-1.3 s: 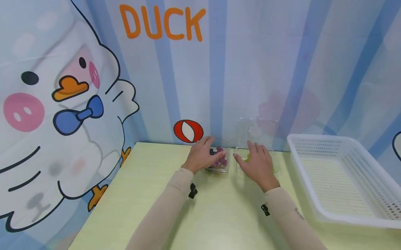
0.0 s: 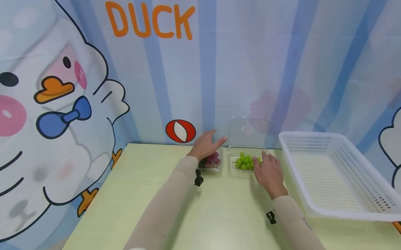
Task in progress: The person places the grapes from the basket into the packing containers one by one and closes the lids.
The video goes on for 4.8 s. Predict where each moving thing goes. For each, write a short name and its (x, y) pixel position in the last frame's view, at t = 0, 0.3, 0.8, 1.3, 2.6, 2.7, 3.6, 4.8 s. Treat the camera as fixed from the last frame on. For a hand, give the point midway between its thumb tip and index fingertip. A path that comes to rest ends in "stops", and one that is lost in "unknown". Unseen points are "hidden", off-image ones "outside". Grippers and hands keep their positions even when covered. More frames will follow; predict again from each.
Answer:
left hand: (220, 133) (222, 131) (224, 127) (226, 124) (229, 122) (229, 123) (229, 127) (233, 137)
right hand: (254, 151) (256, 153) (260, 157) (265, 165) (264, 168) stops

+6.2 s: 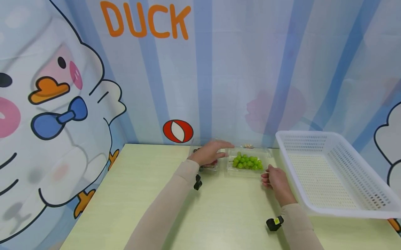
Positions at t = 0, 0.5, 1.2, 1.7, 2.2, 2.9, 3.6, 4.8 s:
left hand: (229, 150) (228, 154) (227, 158) stops

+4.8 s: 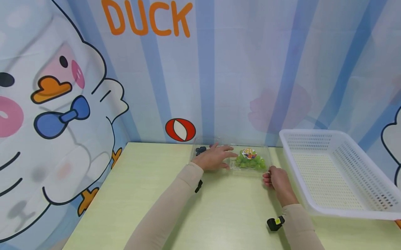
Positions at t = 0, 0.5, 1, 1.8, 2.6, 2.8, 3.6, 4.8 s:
right hand: (262, 167) (262, 168) (262, 168) (263, 167) (261, 168) (260, 168) (249, 166) (236, 165)

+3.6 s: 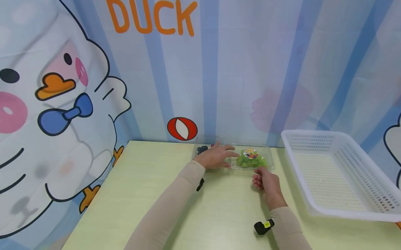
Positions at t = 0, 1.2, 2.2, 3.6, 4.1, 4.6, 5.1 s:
right hand: (250, 166) (237, 165) (227, 163) stops

